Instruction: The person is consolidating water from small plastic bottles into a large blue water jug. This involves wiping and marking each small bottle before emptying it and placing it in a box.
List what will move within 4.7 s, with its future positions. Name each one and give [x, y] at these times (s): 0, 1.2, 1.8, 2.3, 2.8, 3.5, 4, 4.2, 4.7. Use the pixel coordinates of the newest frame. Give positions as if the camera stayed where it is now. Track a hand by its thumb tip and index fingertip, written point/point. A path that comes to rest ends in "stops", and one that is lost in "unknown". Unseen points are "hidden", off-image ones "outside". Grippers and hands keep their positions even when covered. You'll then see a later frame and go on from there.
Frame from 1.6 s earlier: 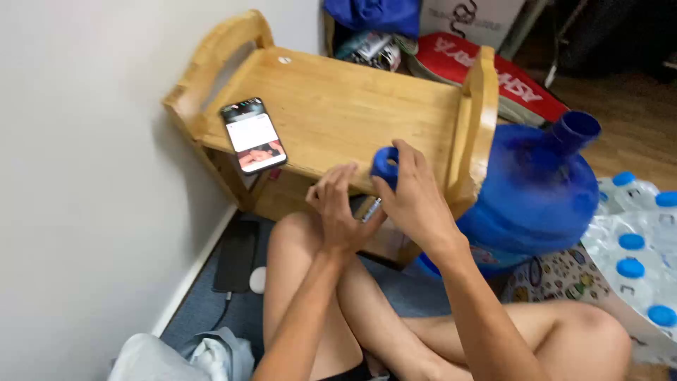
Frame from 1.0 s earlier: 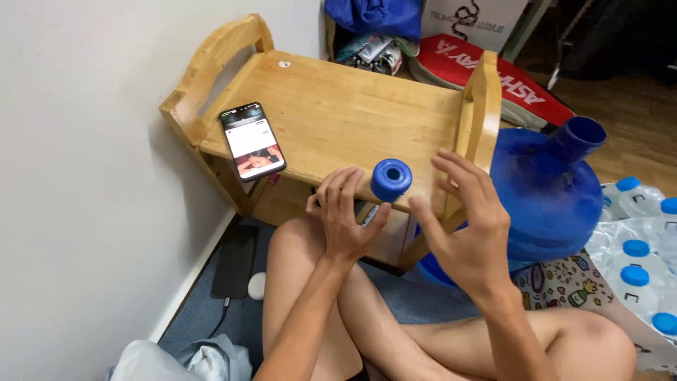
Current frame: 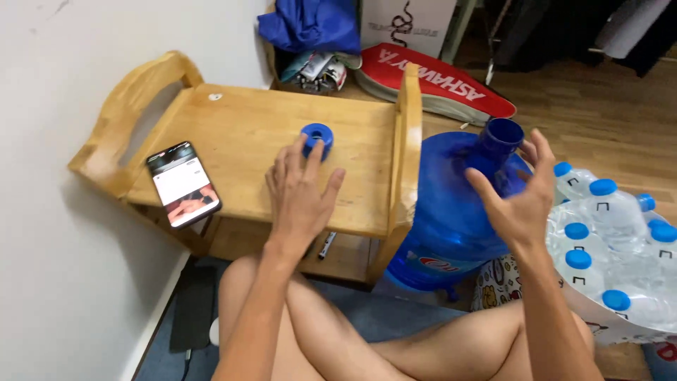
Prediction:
small clear water bottle with blue cap: [618, 218] [618, 218] [641, 226] [634, 219] [384, 310] [300, 266] [284, 268] [263, 271] [285, 274]
left hand: [341, 171]/[321, 142] [348, 177]/[313, 130] [343, 173]/[314, 133] [334, 178]/[318, 150] [407, 345]/[398, 301] [330, 292]/[324, 264] [319, 288]/[314, 266] [301, 298]/[297, 263] [316, 299]/[312, 272]
right hand: [473, 171]/[533, 131] [618, 239]/[675, 217] [608, 229]/[666, 211] [613, 213]/[647, 201] [376, 319]/[388, 284] outside [340, 341]/[356, 348] [337, 279]/[336, 278] [307, 235]/[301, 219]

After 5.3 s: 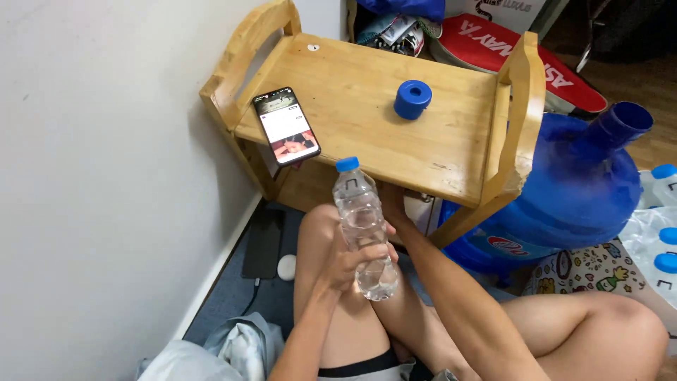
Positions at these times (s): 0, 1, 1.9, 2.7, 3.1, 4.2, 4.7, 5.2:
small clear water bottle with blue cap: [365, 230] [452, 259] [465, 283] [466, 288] [480, 291] stops
yellow and gray cloth: hidden [592, 287] [530, 304] [513, 304] [515, 312] [515, 314] [507, 315] [506, 312]
left hand: [391, 250]/[393, 228] [472, 294]/[476, 274] [488, 314]/[474, 269] [489, 300]/[480, 281] [505, 307]/[479, 274] [507, 309]/[490, 262] [501, 305]/[489, 262] [500, 306]/[489, 264]
right hand: [367, 182]/[368, 168] outside [541, 273]/[565, 278] [535, 281]/[535, 258] [503, 278]/[519, 262] [525, 277]/[527, 277] [510, 286]/[516, 285] [499, 276]/[507, 276]

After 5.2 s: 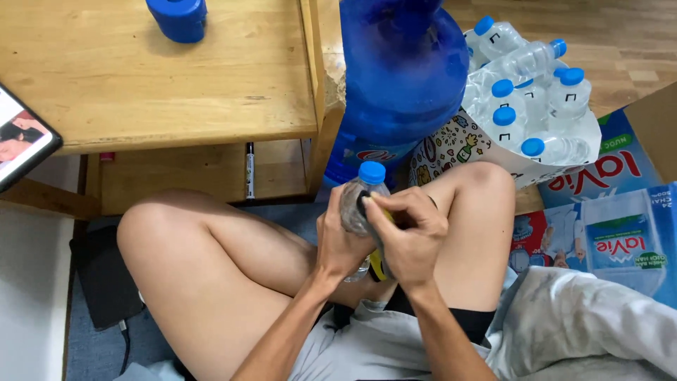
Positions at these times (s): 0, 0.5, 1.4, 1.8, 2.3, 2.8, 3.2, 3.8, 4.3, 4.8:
small clear water bottle with blue cap: [360, 216] [356, 216] [359, 218] [356, 214] [361, 234] [345, 236] [332, 231] [282, 222] [250, 226] [257, 242]
yellow and gray cloth: [379, 238] [384, 239] [380, 241] [382, 238] [411, 233] [406, 202] [397, 223] [370, 247] [304, 230] [288, 212]
left hand: [380, 225]/[359, 185] [381, 230]/[354, 187] [377, 224]/[357, 187] [377, 221]/[354, 185] [380, 237]/[357, 194] [366, 230]/[345, 203] [337, 217]/[329, 196] [260, 211]/[274, 192] [242, 217]/[181, 127] [254, 237]/[191, 147]
right hand: [367, 199]/[373, 196] [382, 198]/[387, 197] [364, 211]/[372, 209] [370, 196]/[374, 196] [437, 175]/[430, 192] [440, 180]/[421, 168] [356, 238]/[349, 191] [344, 271]/[304, 230] [328, 263]/[271, 177] [329, 261]/[268, 161]

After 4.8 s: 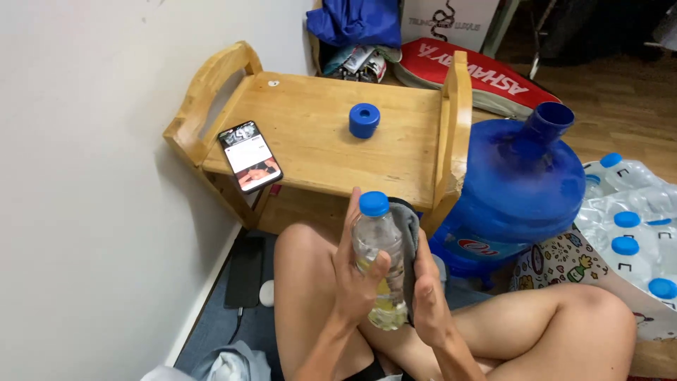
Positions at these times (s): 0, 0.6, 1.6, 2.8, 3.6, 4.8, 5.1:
small clear water bottle with blue cap: [380, 261] [350, 248] [385, 259] [372, 255] [370, 261] [387, 273] [356, 244]
yellow and gray cloth: [405, 249] [408, 311] [402, 267] [413, 304] [403, 287] [398, 236] [401, 294]
left hand: [385, 253]/[358, 196] [315, 226]/[339, 187] [345, 254]/[369, 209] [368, 239]/[363, 199] [361, 246]/[365, 203] [364, 254]/[377, 240] [318, 222]/[339, 200]
right hand: [429, 281]/[398, 216] [422, 296]/[380, 268] [392, 354]/[383, 267] [422, 290]/[409, 275] [406, 295]/[399, 249] [405, 260]/[394, 209] [395, 320]/[389, 272]

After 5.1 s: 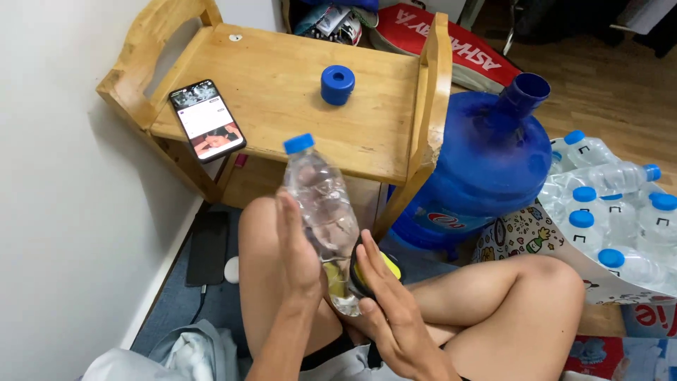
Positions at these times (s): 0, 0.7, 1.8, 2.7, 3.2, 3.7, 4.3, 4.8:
small clear water bottle with blue cap: [326, 222] [352, 252] [331, 251] [324, 240] [327, 250] [330, 254] [321, 242] [315, 254]
yellow and gray cloth: [372, 273] [370, 236] [330, 215] [369, 273] [328, 210] [323, 220] [371, 268] [370, 272]
left hand: [284, 198]/[308, 175] [349, 220]/[342, 212] [327, 215]/[341, 199] [292, 216]/[332, 214] [304, 245]/[325, 209] [313, 225]/[323, 212] [281, 228]/[329, 211] [282, 230]/[313, 198]
right hand: [365, 299]/[360, 251] [379, 237]/[369, 199] [332, 234]/[329, 199] [339, 298]/[337, 260] [330, 227]/[329, 190] [326, 236]/[324, 200] [340, 280]/[340, 241] [351, 295]/[340, 260]

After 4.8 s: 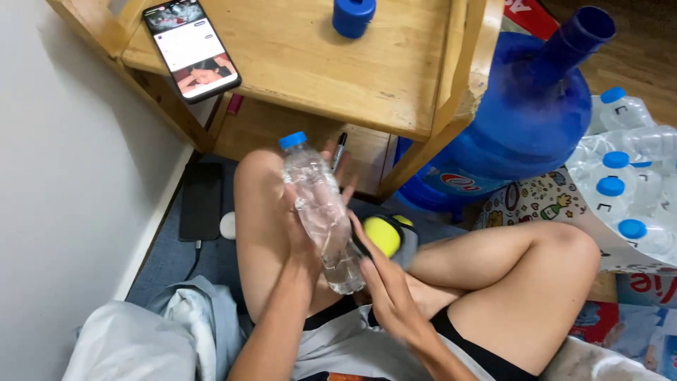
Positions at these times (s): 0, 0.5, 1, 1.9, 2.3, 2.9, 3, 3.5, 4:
small clear water bottle with blue cap: [323, 214] [357, 219] [407, 215] [404, 252] [334, 225] [323, 224] [328, 222] [355, 254] [402, 225]
yellow and gray cloth: [386, 237] [371, 171] [449, 214] [466, 232] [430, 243] [422, 241] [432, 231] [400, 215] [438, 215]
left hand: [287, 185]/[322, 150] [380, 223]/[366, 182] [435, 231]/[414, 167] [457, 264]/[444, 187] [347, 218]/[342, 177] [314, 210]/[328, 165] [321, 206]/[330, 169] [395, 253]/[375, 185] [427, 265]/[401, 188]
right hand: [364, 260]/[353, 222] [376, 192]/[372, 145] [427, 187]/[426, 168] [448, 211]/[447, 195] [453, 204]/[437, 195] [468, 195]/[440, 196] [481, 183]/[448, 177] [464, 234]/[405, 218] [440, 183]/[436, 183]

